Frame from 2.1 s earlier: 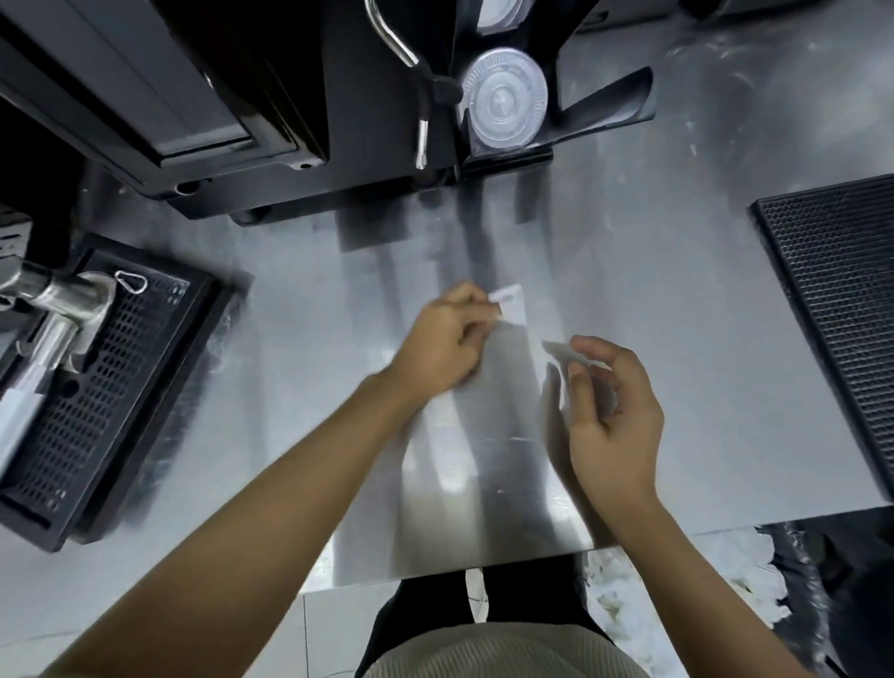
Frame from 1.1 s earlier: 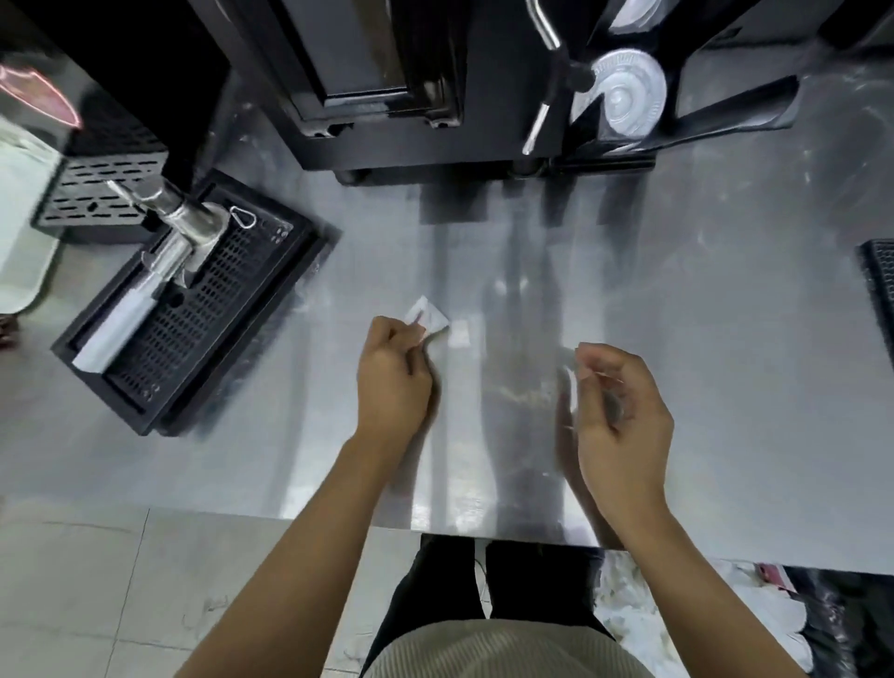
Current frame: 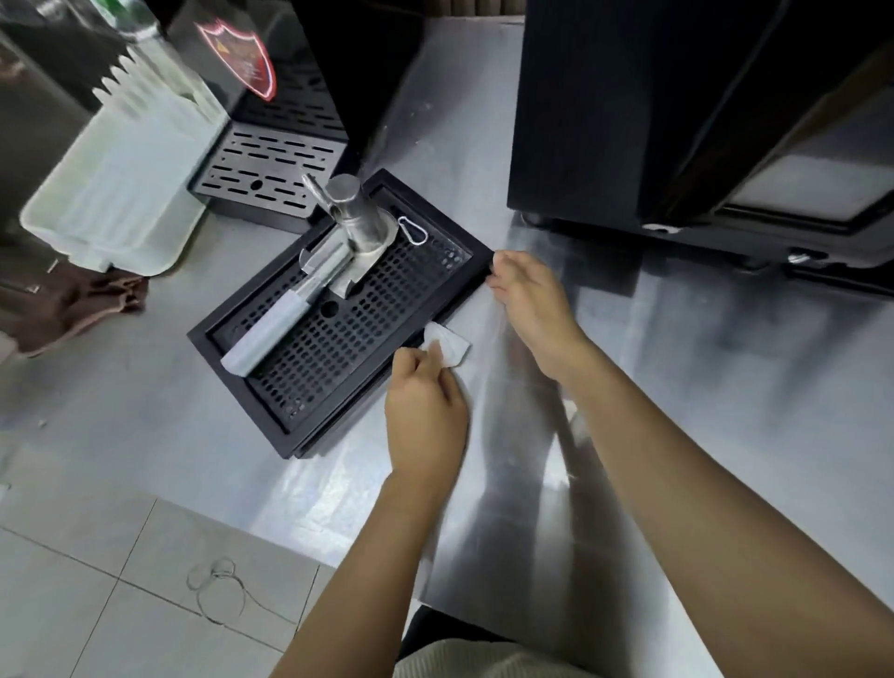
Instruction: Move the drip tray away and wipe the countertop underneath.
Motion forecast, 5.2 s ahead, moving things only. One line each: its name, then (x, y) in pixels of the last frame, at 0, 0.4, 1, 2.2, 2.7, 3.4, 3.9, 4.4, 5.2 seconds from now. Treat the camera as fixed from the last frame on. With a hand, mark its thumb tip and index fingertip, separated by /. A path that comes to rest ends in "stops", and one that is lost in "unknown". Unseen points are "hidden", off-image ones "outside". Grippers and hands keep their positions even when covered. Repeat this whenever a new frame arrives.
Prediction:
white tissue: (447, 344) (509, 311) (508, 365) (686, 476) (430, 434) (264, 396) (266, 388) (292, 383) (470, 355)
black drip tray with metal tool: (342, 310) (342, 310) (342, 310) (342, 310) (342, 310) (340, 297) (357, 298) (410, 310) (612, 345)
left hand: (437, 366)/(441, 345) (481, 330)/(494, 317) (473, 388)/(492, 387) (637, 485)/(665, 484) (445, 415)/(454, 410) (263, 408)/(275, 409) (265, 397)/(273, 388) (294, 392)/(301, 380) (467, 359)/(488, 349)
right hand: (493, 255)/(484, 258) (602, 256)/(573, 253) (663, 355)/(631, 342) (809, 427)/(761, 413) (627, 342)/(611, 326) (444, 228)/(444, 232) (476, 249)/(470, 253) (540, 291)/(533, 285) (769, 412)/(765, 403)

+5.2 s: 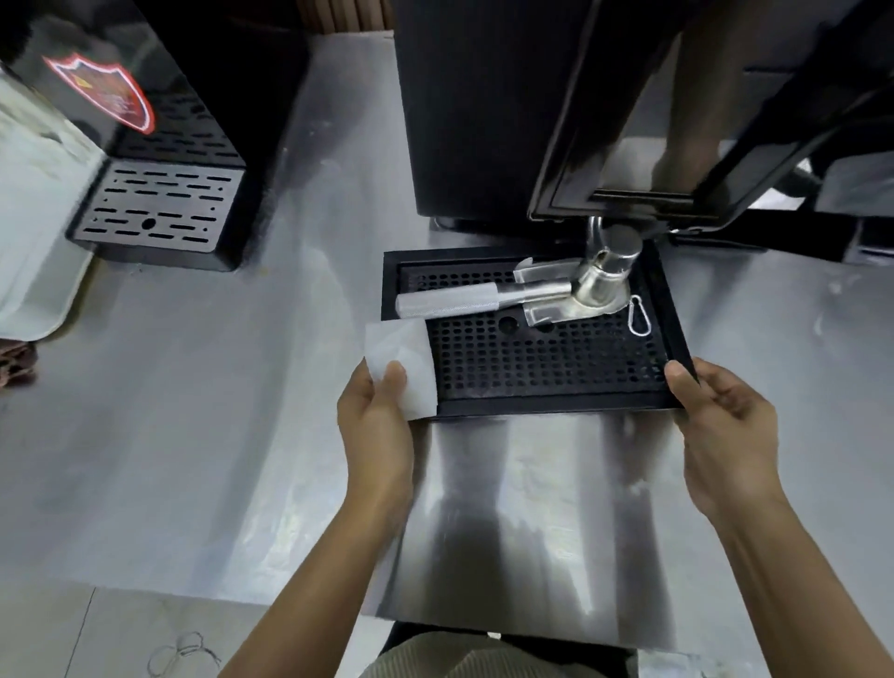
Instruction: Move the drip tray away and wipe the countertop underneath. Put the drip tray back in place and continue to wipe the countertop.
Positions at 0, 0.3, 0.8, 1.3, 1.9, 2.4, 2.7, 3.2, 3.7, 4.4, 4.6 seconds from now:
white tissue: (401, 363) (432, 303) (407, 299) (328, 321) (298, 344) (258, 365) (401, 394) (576, 401) (585, 456) (647, 483) (730, 524)
black drip tray with metal tool: (534, 330) (564, 300) (558, 300) (559, 308) stops
left hand: (399, 368)/(417, 354) (429, 313)/(447, 308) (404, 305)/(413, 304) (308, 348)/(327, 323) (274, 373)/(294, 350) (239, 393)/(256, 379) (396, 435)/(403, 395) (571, 434)/(581, 396) (577, 496)/(590, 456) (659, 524)/(657, 477) (725, 552)/(734, 513)
right hand: (673, 366)/(669, 358) (692, 343)/(686, 342) (696, 338)/(689, 333) (449, 367)/(447, 334) (442, 360)/(435, 346) (478, 348)/(468, 331) (581, 378)/(572, 364) (728, 478)/(726, 467) (801, 552)/(797, 541) (876, 576)/(870, 558) (884, 578)/(880, 558)

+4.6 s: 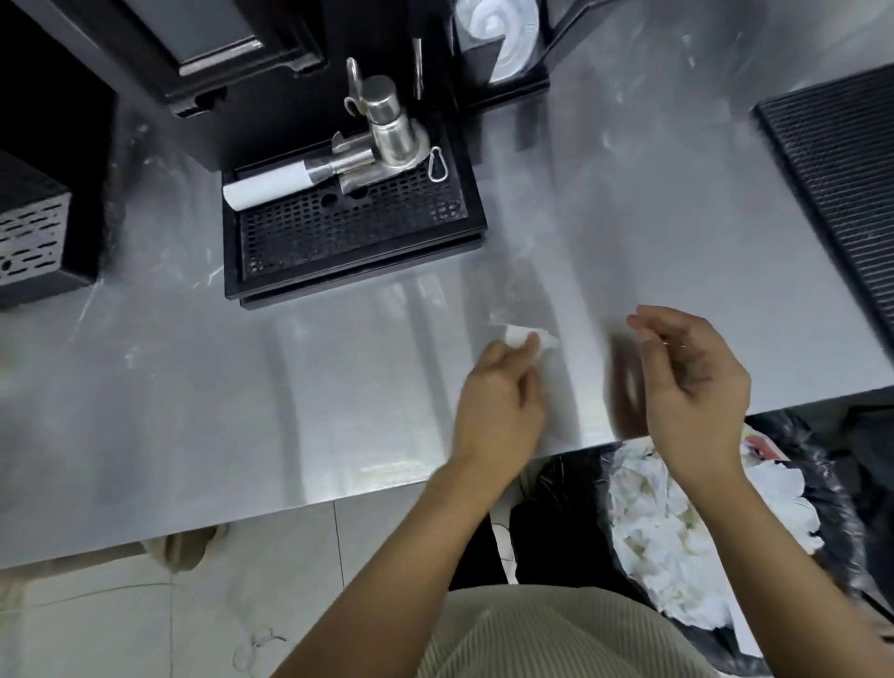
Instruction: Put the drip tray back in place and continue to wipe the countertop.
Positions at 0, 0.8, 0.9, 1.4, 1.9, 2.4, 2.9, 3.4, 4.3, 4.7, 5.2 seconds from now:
white tissue: (528, 338) (607, 353) (572, 326) (545, 283) (584, 283) (592, 272) (571, 236) (485, 285) (491, 316) (612, 357) (758, 426)
left hand: (524, 363)/(534, 329) (604, 381)/(617, 343) (557, 354)/(565, 322) (542, 304)/(551, 283) (565, 289)/(575, 279) (578, 267)/(592, 261) (602, 249)/(590, 264) (479, 297)/(477, 286) (494, 321)/(504, 308) (603, 370)/(613, 368) (736, 429)/(737, 436)
right hand: (649, 332)/(639, 315) (759, 335)/(756, 316) (754, 339)/(757, 319) (701, 330)/(695, 308) (722, 319)/(716, 299) (609, 279)/(601, 260) (606, 278)/(597, 246) (705, 305)/(698, 283) (799, 323)/(779, 320) (802, 338)/(801, 329) outside/(893, 378)

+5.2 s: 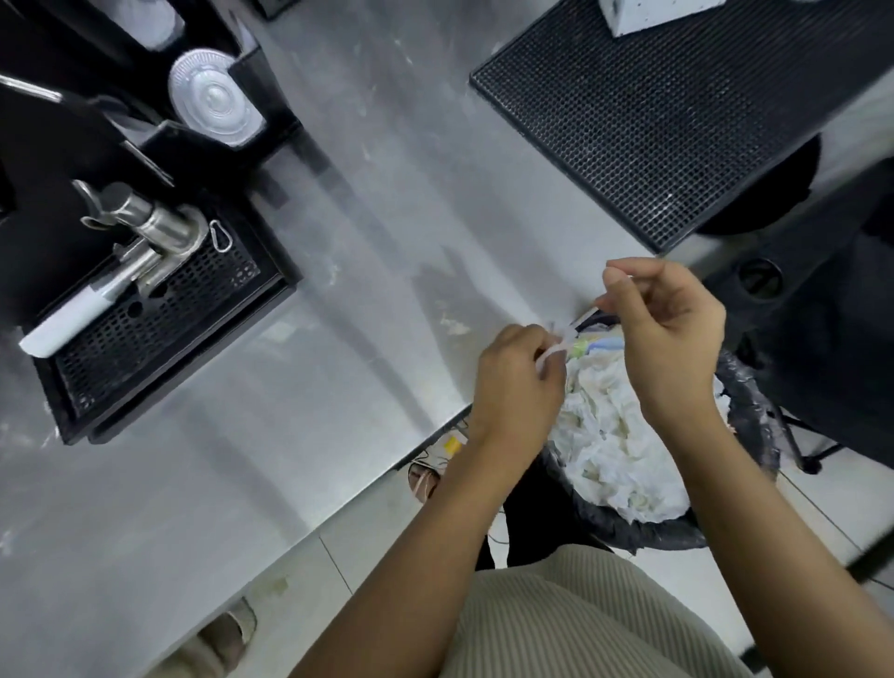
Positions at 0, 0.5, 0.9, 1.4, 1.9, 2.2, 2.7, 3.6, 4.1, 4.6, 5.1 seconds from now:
white tissue: (557, 345) (436, 308) (419, 290) (391, 283) (350, 250) (317, 198) (373, 241) (461, 259) (600, 329) (592, 322) (297, 178)
left hand: (544, 355)/(547, 361) (428, 327)/(435, 324) (418, 300)/(426, 300) (380, 295)/(388, 287) (345, 273)/(352, 262) (281, 211)/(296, 196) (348, 267)/(364, 261) (440, 276)/(452, 269) (567, 334)/(586, 314) (564, 327)/(584, 308) (278, 194)/(276, 183)
right hand: (617, 272)/(610, 268) (682, 307)/(675, 296) (676, 303)/(669, 289) (524, 345)/(577, 289) (509, 354)/(576, 288) (509, 355)/(575, 287) (509, 352)/(576, 285) (648, 343)/(645, 339) (687, 354)/(681, 351) (666, 340)/(662, 345) (648, 329)/(645, 331)

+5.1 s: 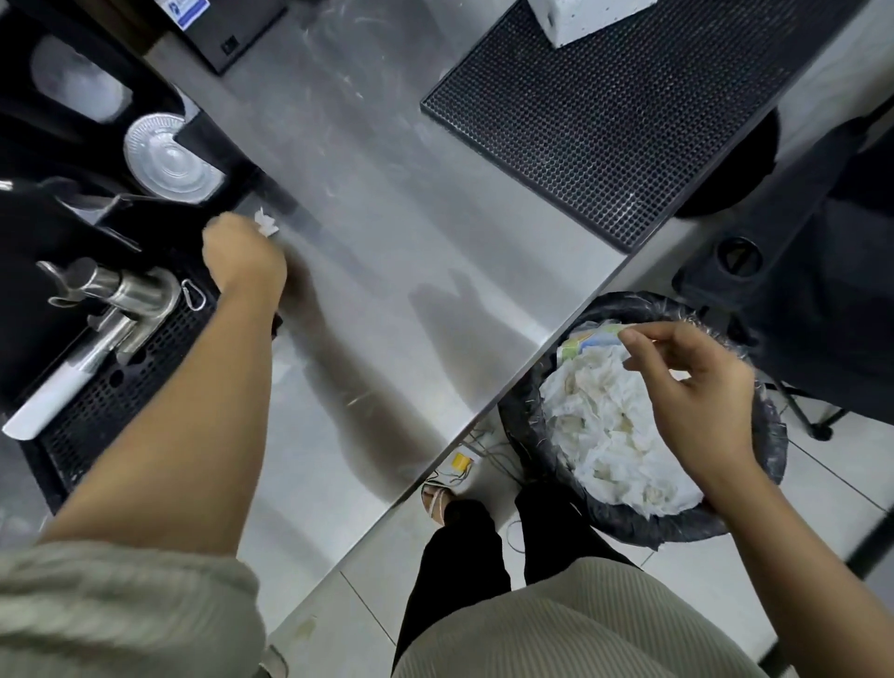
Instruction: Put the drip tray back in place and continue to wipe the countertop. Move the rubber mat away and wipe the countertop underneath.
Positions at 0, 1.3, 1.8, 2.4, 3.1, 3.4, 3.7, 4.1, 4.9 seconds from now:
white tissue: (265, 224) (462, 202) (521, 246) (390, 158) (442, 106) (386, 85) (487, 155) (439, 114) (556, 189)
black rubber mat: (636, 95) (636, 95) (655, 79) (686, 60) (689, 73) (687, 70) (688, 69) (692, 57) (696, 60)
left hand: (248, 242)/(245, 232) (441, 216)/(456, 204) (501, 264)/(516, 239) (386, 169)/(389, 156) (413, 107)/(437, 99) (383, 90)/(390, 85) (466, 171)/(486, 161) (423, 126)/(440, 115) (531, 190)/(553, 178)
right hand: (629, 332)/(627, 334) (627, 237)/(619, 199) (631, 218)/(618, 197) (581, 128)/(580, 104) (590, 123)/(580, 105) (591, 121)/(580, 105) (590, 119)/(583, 102) (593, 114)/(597, 84) (604, 100)/(604, 82)

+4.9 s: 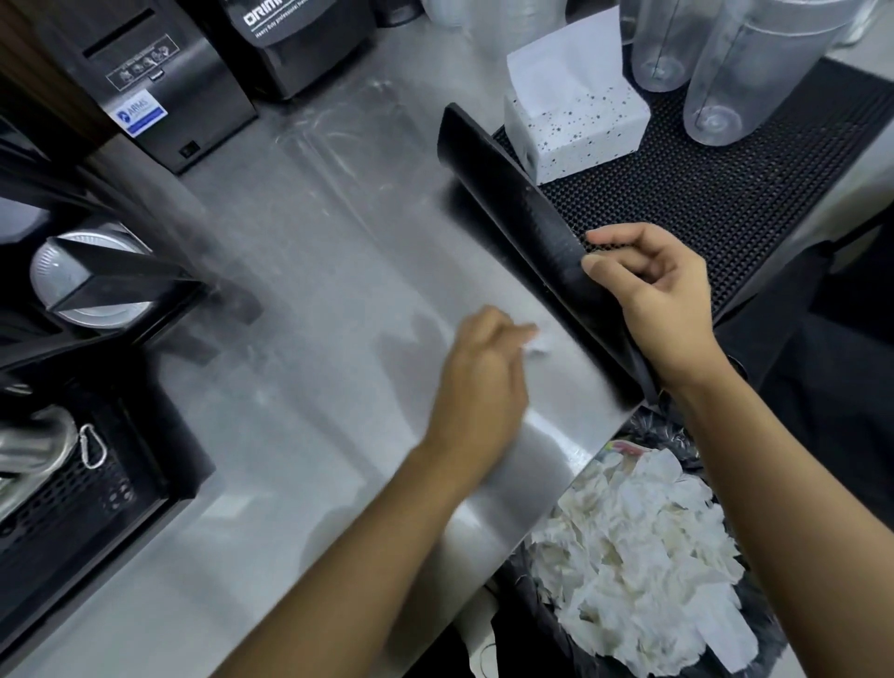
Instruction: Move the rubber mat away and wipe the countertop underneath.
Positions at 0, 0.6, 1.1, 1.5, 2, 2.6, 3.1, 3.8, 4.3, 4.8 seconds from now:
white tissue: (536, 343) (571, 345) (452, 324) (444, 332) (518, 375) (610, 418) (630, 470) (523, 430) (615, 523) (350, 325)
black rubber mat: (677, 203) (688, 190) (674, 191) (676, 194) (675, 195) (676, 197) (676, 196) (676, 198) (666, 201) (614, 206)
left hand: (508, 343)/(532, 329) (533, 356)/(557, 336) (433, 343)/(450, 324) (428, 343)/(444, 319) (507, 381)/(524, 360) (570, 423)/(598, 407) (592, 474)/(625, 461) (492, 441)/(517, 421) (575, 523)/(606, 508) (356, 336)/(355, 320)
right hand: (588, 258)/(588, 239) (603, 243)/(605, 231) (588, 255)/(591, 248) (580, 262)/(578, 257) (576, 264)/(574, 256) (577, 262)/(575, 255) (569, 267)/(565, 261) (564, 272)/(561, 265) (547, 285)/(547, 277) (426, 265)/(441, 212)

